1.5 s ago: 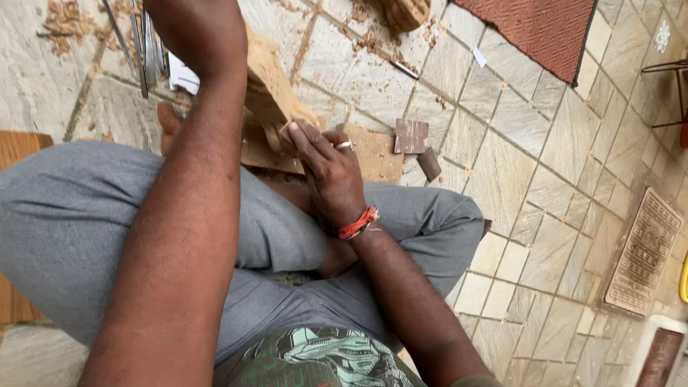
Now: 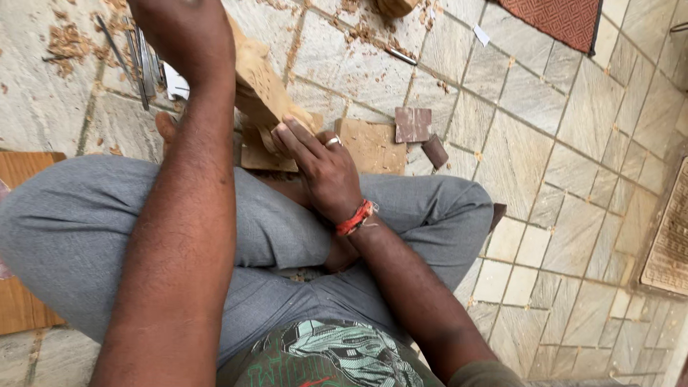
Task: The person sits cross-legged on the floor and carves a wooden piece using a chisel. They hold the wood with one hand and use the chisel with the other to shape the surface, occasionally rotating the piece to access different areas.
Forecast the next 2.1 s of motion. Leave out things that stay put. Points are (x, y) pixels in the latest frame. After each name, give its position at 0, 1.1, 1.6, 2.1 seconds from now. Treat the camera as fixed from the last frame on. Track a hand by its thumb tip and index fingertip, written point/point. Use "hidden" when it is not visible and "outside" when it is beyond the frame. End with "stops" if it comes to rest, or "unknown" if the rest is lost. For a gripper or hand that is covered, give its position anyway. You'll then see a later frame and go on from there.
right hand: (304, 165)/(286, 137) (307, 169)/(286, 140) (322, 148)/(320, 135) (309, 148)/(307, 135)

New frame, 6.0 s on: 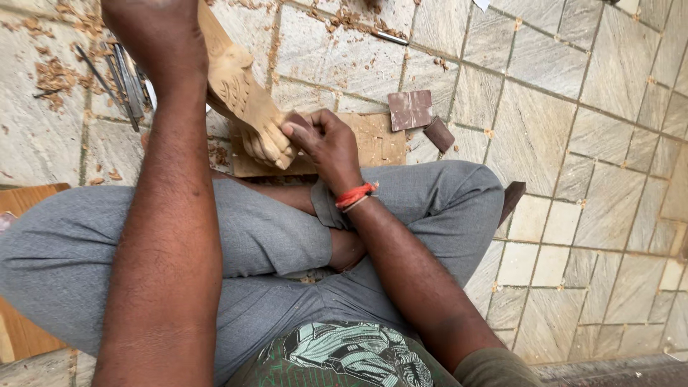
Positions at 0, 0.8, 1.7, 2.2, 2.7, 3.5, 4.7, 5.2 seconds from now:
carved wooden paw leg: (231, 77) (191, 78) (187, 74) (127, 25) outside outside outside outside
small reddish sandpaper piece: (295, 121) (299, 133) (299, 131) (363, 93) (362, 62) (356, 71) (346, 61) (340, 64)
right hand: (287, 130)/(299, 133) (295, 135)/(309, 143) (301, 139)/(312, 140) (372, 90)/(378, 94) (369, 64)/(376, 65) (350, 73)/(357, 72) (340, 61)/(345, 56) (339, 63)/(339, 55)

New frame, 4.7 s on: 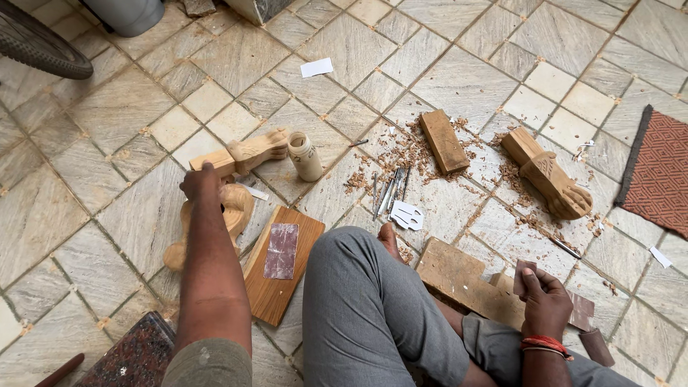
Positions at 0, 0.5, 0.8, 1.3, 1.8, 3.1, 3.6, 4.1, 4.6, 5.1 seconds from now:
carved wooden paw leg: (242, 155) (275, 139) (260, 142) (260, 142) (260, 142) (260, 142) hidden hidden hidden hidden
carved wooden paw leg: (545, 173) (545, 173) (545, 173) (545, 173) (545, 205) (470, 257) (474, 268) stops
small reddish sandpaper piece: (523, 277) (519, 276) (570, 289) (571, 311) stops
dark folded sandpaper piece: (597, 347) (597, 347) (597, 347) (597, 347) (597, 347) (597, 347) (597, 347) outside outside (636, 372)
left hand: (207, 162)/(205, 176) (243, 163)/(241, 156) (298, 197)/(305, 193) (531, 251)/(541, 237) (551, 231)/(575, 222) (466, 260)/(473, 258) (459, 256)/(458, 251) (464, 243)/(437, 250) (465, 243)/(439, 237) (460, 244)/(439, 240)
right hand: (527, 270)/(530, 270) (527, 270)/(528, 267) (583, 290)/(582, 287) (617, 311)/(620, 308) (625, 305)/(623, 303) outside outside outside outside outside

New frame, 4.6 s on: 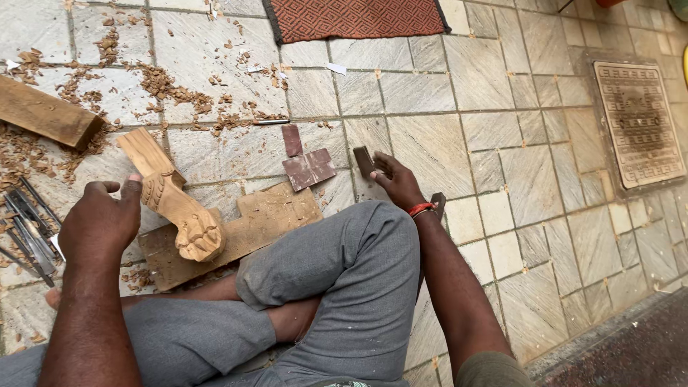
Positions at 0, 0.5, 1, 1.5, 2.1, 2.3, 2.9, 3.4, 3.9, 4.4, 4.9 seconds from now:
carved wooden paw leg: (169, 196) (169, 196) (169, 196) (169, 196) (182, 184) (172, 198) (176, 195) (170, 191) (171, 196) (171, 195) (164, 189)
dark folded sandpaper piece: (364, 162) (357, 137) stops
brown folded sandpaper strip: hidden (396, 173) (396, 173) (384, 167) (193, 245) (183, 240) (145, 232) (154, 240) (171, 251) (158, 248) (171, 253)
left hand: (135, 181)/(111, 195) (143, 178)/(123, 191) (128, 180)/(115, 194) (147, 164)/(154, 187) (163, 164)/(153, 164) (166, 159)/(134, 150) (172, 153)/(140, 138) (169, 155)/(133, 143) (166, 152)/(127, 143) (166, 154)/(125, 147) (152, 154)/(111, 152)
right hand: (372, 176)/(377, 159) (354, 250)/(359, 217) (434, 167)/(443, 157) (379, 173)/(392, 164) (244, 219)/(248, 210) (232, 219)/(239, 213) (214, 218)/(215, 209) (214, 225)/(213, 217) (221, 229)/(219, 220) (212, 233)/(214, 224) (221, 241)/(226, 231)

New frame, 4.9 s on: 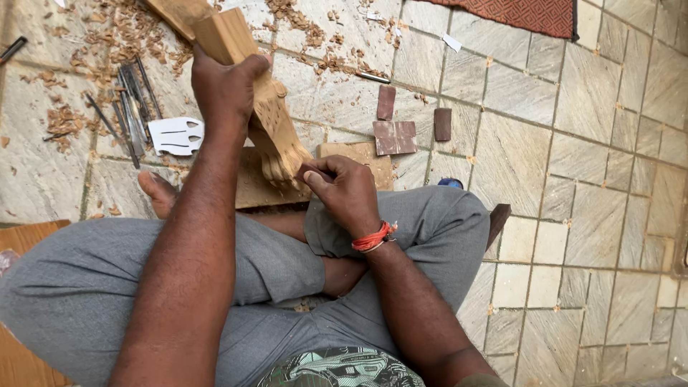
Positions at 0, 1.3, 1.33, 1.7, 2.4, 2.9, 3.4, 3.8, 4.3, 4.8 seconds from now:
carved wooden paw leg: (263, 105) (264, 104) (265, 105) (265, 103) (265, 99) (265, 98) (261, 93) (260, 96) (270, 96) (277, 97)
brown folded sandpaper strip: (306, 171) (292, 166) (290, 166) (292, 168) (285, 154) (295, 167) (291, 159) (308, 169) (302, 153) (289, 141)
left hand: (265, 66)/(223, 49) (261, 58)/(214, 44) (260, 55)/(212, 40) (256, 56)/(215, 47) (258, 58)/(217, 50) (255, 47)/(211, 40) (256, 46)/(207, 37) (250, 45)/(199, 37) (268, 49)/(205, 15) (277, 56)/(211, 25)
right hand: (309, 176)/(312, 168) (291, 182)/(283, 163) (292, 182)/(284, 163) (292, 181)/(285, 163) (297, 176)/(291, 157) (296, 175)/(289, 156) (298, 174)/(290, 155) (326, 165)/(319, 149) (308, 160)/(312, 138) (295, 151)/(293, 137)

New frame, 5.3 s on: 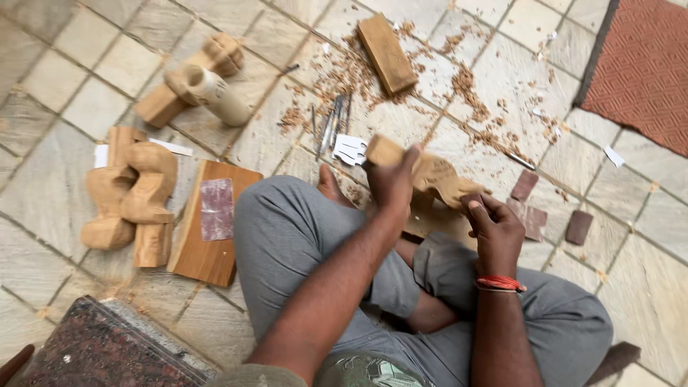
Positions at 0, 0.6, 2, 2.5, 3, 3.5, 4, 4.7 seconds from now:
carved wooden paw leg: (430, 175) (458, 202) (453, 200) (453, 201) (458, 200) (457, 194) (455, 202) (457, 204)
brown folded sandpaper strip: (470, 201) (492, 204) (462, 173) (467, 166) (478, 170) (470, 187) (472, 168) (476, 171)
left hand: (414, 148)/(387, 152) (448, 232)/(434, 189) (460, 233)/(431, 190) (464, 231)/(431, 191) (473, 225)/(443, 178) (466, 171)/(462, 174) (476, 218)/(439, 187) (477, 220)/(442, 192)
right hand: (474, 202)/(478, 195) (490, 207)/(498, 197) (466, 175)/(463, 170) (470, 170)/(470, 167) (487, 169)/(482, 162) (475, 176)/(473, 177) (472, 170)/(475, 170) (476, 176)/(478, 176)

